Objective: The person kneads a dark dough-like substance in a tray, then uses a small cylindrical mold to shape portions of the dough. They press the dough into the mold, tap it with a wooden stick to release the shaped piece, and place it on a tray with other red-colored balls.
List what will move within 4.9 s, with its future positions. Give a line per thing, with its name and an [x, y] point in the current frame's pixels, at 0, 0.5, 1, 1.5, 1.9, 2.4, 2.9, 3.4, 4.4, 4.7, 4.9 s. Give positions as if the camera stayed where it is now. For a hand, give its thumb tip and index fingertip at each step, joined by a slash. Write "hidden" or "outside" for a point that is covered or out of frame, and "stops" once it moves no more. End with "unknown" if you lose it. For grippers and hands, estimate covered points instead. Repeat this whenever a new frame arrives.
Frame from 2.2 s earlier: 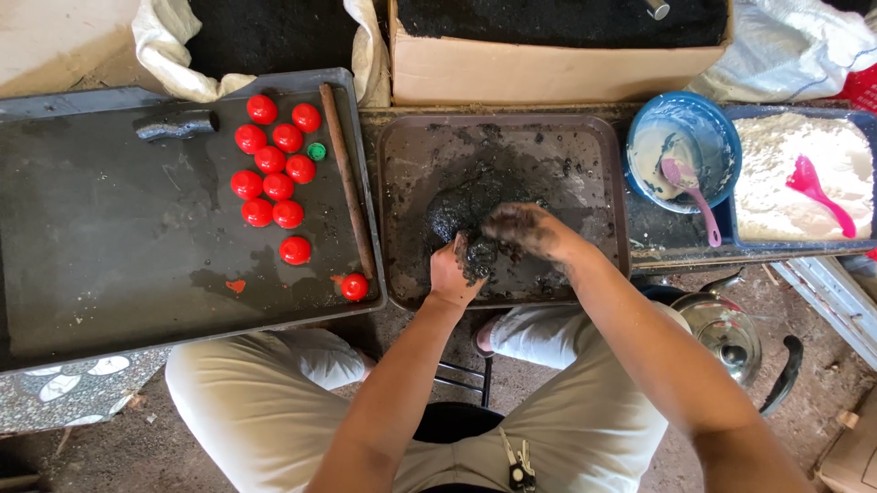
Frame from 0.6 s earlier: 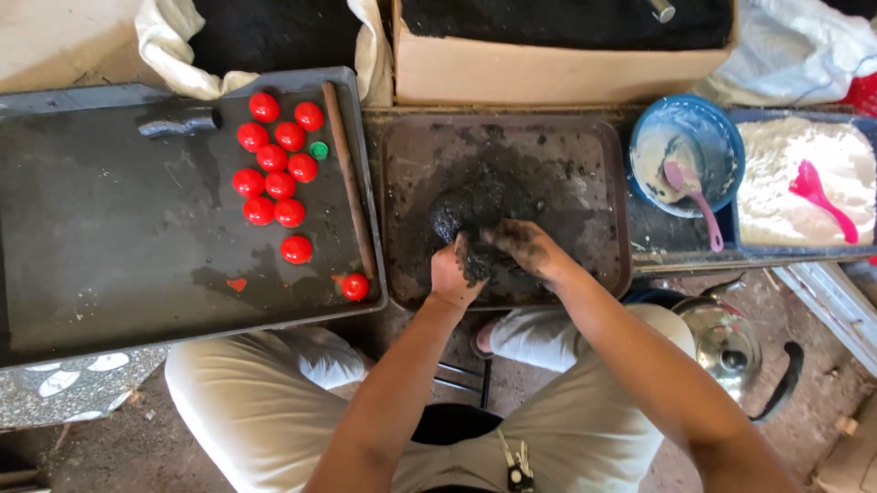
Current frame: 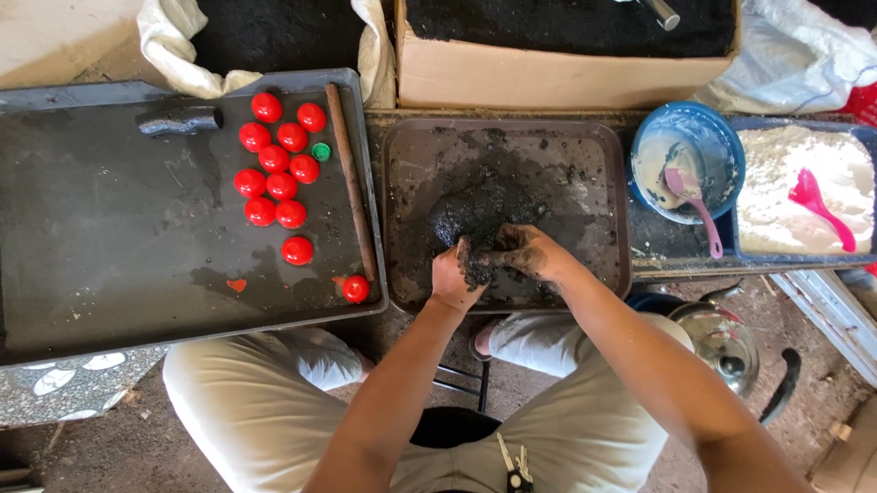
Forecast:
left hand: [485, 254]/[475, 260] [485, 255]/[476, 259] [485, 253]/[475, 262] [482, 251]/[475, 263] [483, 254]/[475, 263] [485, 255]/[476, 262] [484, 255]/[475, 260] [488, 248]/[473, 268] [485, 254]/[477, 259] [484, 252]/[476, 263] [486, 275]/[468, 246]
right hand: [500, 245]/[497, 236] [487, 264]/[513, 258] [482, 260]/[514, 256] [482, 261]/[510, 255] [482, 254]/[494, 253] [480, 244]/[488, 248] [522, 221]/[522, 218] [503, 283]/[492, 238] [519, 314]/[487, 266] [484, 283]/[489, 246] [482, 274]/[482, 243]

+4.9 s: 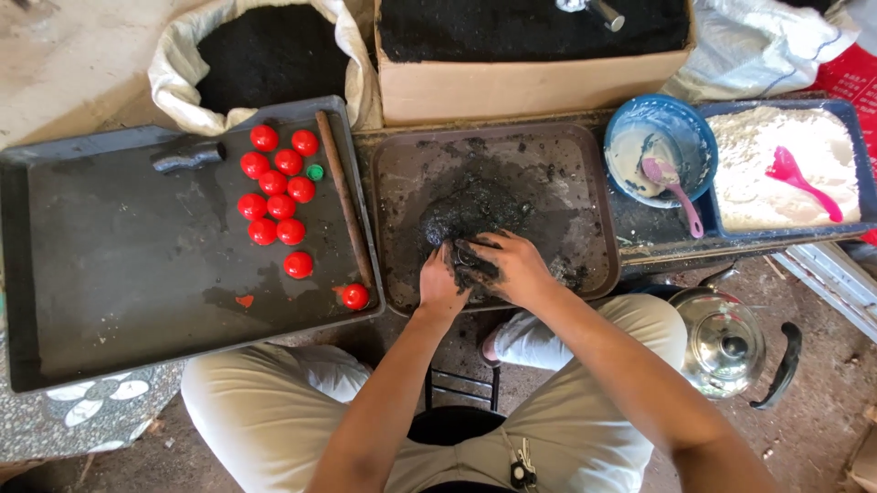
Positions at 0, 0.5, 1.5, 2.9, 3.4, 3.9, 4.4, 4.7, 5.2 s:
small dark cylindrical mold: [466, 262] [456, 277] [459, 270] [466, 255] stops
left hand: [478, 274]/[458, 248] [468, 285]/[453, 248] [457, 265]/[449, 267] [448, 216]/[417, 167] [446, 224]/[436, 214] [427, 211]/[418, 229] [415, 219]/[405, 224] [354, 213]/[319, 201] [311, 181]/[311, 173]
right hand: [464, 268]/[463, 239] [460, 269]/[455, 253] [471, 262]/[475, 251] [472, 247]/[467, 212] [473, 200]/[476, 181] [497, 200]/[497, 198] [487, 206]/[489, 201] [489, 198]/[494, 199] [464, 198]/[469, 201]

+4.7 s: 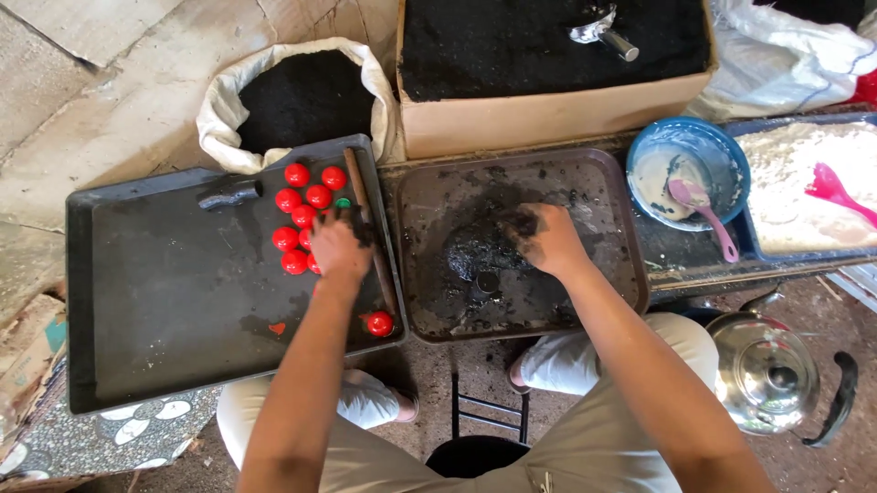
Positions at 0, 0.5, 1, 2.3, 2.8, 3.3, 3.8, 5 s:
green bottle cap: [343, 204] [347, 204] [415, 214] [490, 282] [492, 280] [498, 276] stops
left hand: [378, 244]/[346, 233] [339, 214]/[339, 205] [408, 251]/[397, 219] [486, 294]/[481, 283] [485, 297]/[485, 286] [486, 299]/[487, 286] [484, 297]/[484, 290] [489, 291]/[487, 280]
right hand: [509, 228]/[514, 228] [484, 228]/[489, 231] [436, 221]/[446, 224] [497, 293]/[494, 281] [516, 287]/[506, 277] [512, 279]/[514, 276] [514, 282]/[511, 273] [526, 278]/[522, 277]

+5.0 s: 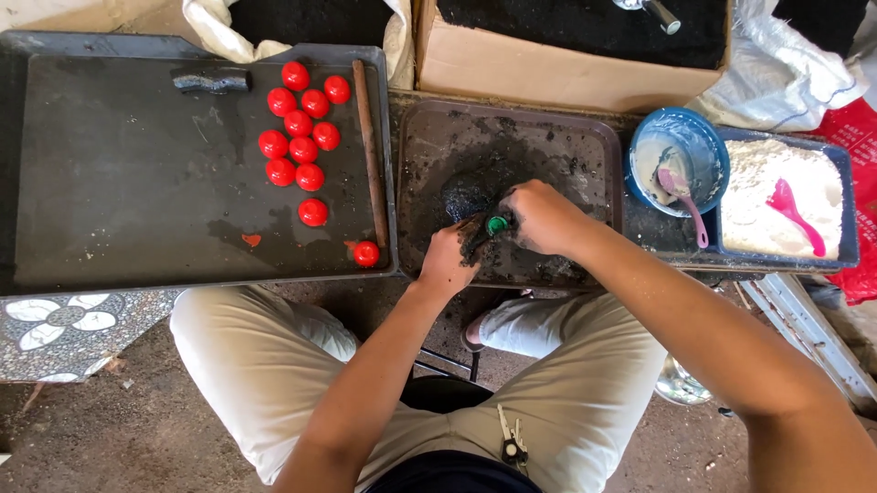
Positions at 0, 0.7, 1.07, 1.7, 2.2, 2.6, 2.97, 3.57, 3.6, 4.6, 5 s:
right hand: [524, 227]/[521, 226] [526, 228]/[510, 220] [528, 230]/[515, 226] [517, 230]/[520, 228] [516, 235]/[525, 239] [531, 239]/[507, 215] [535, 230]/[515, 225] [535, 241]/[521, 216] [537, 244]/[520, 218] [538, 231]/[506, 222] [528, 229]/[518, 224]

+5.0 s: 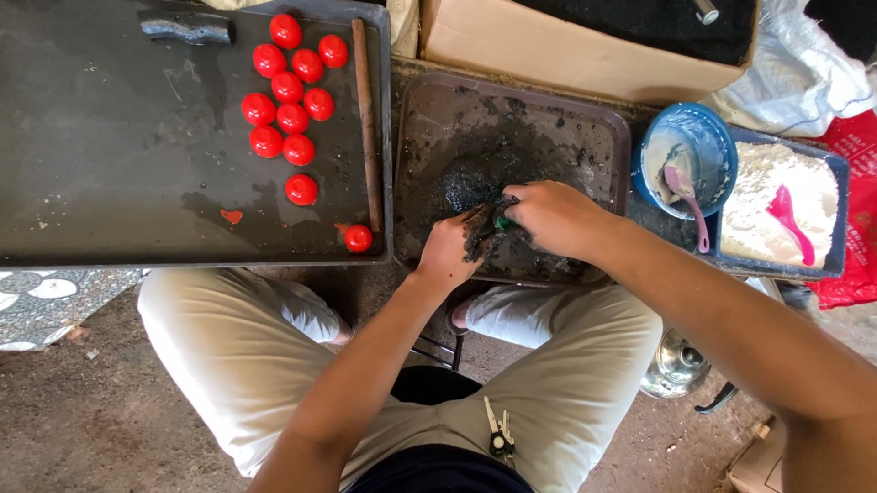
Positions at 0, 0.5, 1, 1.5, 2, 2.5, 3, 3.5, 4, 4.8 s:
left hand: [490, 236]/[491, 218] [486, 243]/[486, 224] [483, 241]/[485, 221] [487, 235]/[489, 221] [490, 235]/[491, 222] [498, 240]/[517, 201] [486, 236]/[485, 217] [464, 239]/[460, 224] [455, 210]/[458, 221] [391, 156]/[373, 164]
right hand: [537, 227]/[526, 221] [532, 229]/[525, 216] [529, 216]/[523, 218] [546, 235]/[523, 200] [524, 229]/[523, 216] [512, 229]/[512, 220] [505, 232]/[524, 251] [497, 241]/[510, 233] [544, 202]/[544, 197] [544, 174]/[544, 173]

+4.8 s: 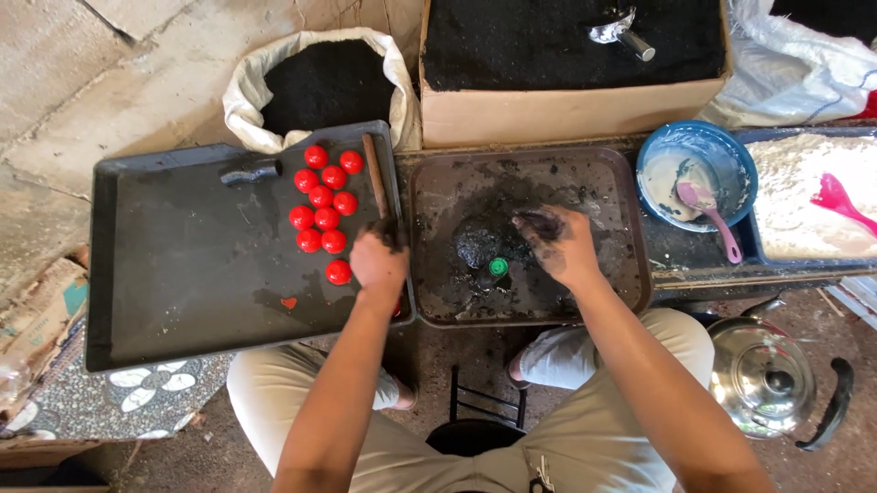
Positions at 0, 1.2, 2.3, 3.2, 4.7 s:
brown wooden stick: [384, 218] [378, 204] [606, 141] [573, 206] [619, 354]
left hand: [401, 232]/[388, 241] [377, 208]/[373, 218] [488, 245]/[498, 217] [470, 257]/[506, 263] [485, 264]/[505, 269]
right hand: [520, 222]/[521, 221] [531, 210]/[542, 230] [548, 229]/[552, 233] [528, 258]/[532, 224] [585, 337]/[569, 337]

